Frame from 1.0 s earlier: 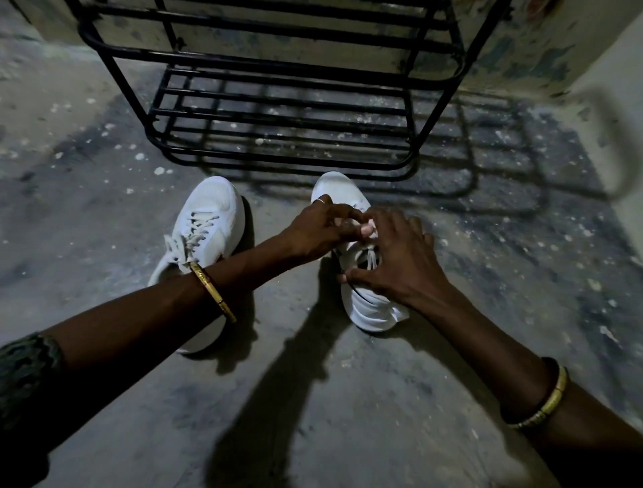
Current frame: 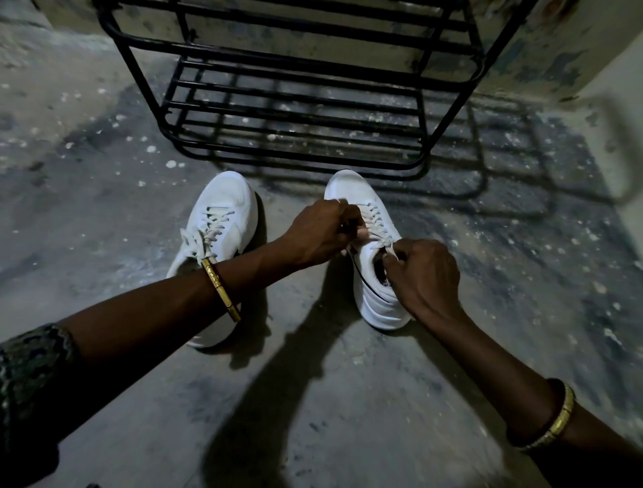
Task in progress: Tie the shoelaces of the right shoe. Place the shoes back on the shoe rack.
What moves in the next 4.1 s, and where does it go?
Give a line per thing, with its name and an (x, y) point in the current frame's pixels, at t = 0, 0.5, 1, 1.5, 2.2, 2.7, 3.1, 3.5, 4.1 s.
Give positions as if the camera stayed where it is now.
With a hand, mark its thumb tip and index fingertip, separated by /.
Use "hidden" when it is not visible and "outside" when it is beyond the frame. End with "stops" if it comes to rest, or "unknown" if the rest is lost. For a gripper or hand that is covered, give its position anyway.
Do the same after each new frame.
white lace-up sneaker: (367, 249) (374, 249) (371, 249) (361, 252) (348, 256) (341, 244) (340, 252) (339, 250) (364, 198)
white lace-up sneaker: (211, 252) (211, 252) (211, 252) (211, 252) (215, 259) (272, 252) (272, 257) (276, 255) (278, 205)
left hand: (365, 229)/(359, 228) (353, 208)/(365, 207) (365, 231)/(359, 219) (372, 265)/(357, 232) (202, 271)/(207, 262) (244, 259)/(255, 251) (264, 265)/(261, 257) (255, 261)/(259, 263) (251, 217)/(263, 196)
right hand: (389, 249)/(397, 261) (404, 252)/(405, 252) (391, 251)/(404, 244) (389, 264)/(386, 249) (364, 264)/(371, 248) (361, 253)/(364, 238) (349, 272)/(361, 251) (359, 265)/(355, 257) (390, 237)/(391, 198)

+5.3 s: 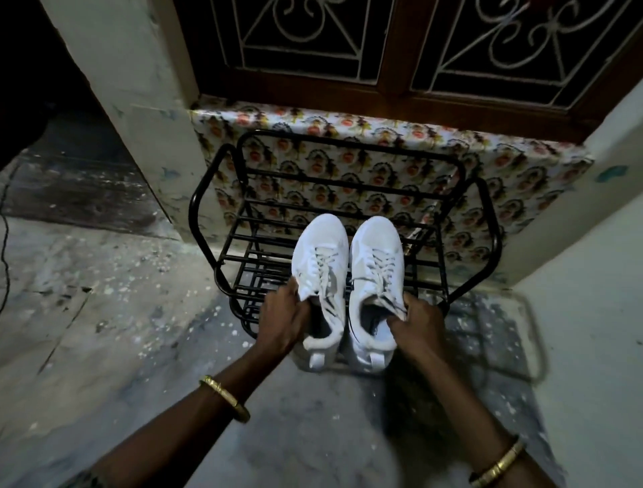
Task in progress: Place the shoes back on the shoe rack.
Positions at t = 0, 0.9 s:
white lace-up sneaker: (376, 292) (362, 261)
white lace-up sneaker: (320, 290) (319, 262)
left hand: (307, 294)/(302, 296) (317, 258)/(307, 267)
right hand: (388, 319)/(389, 307) (373, 271)/(377, 267)

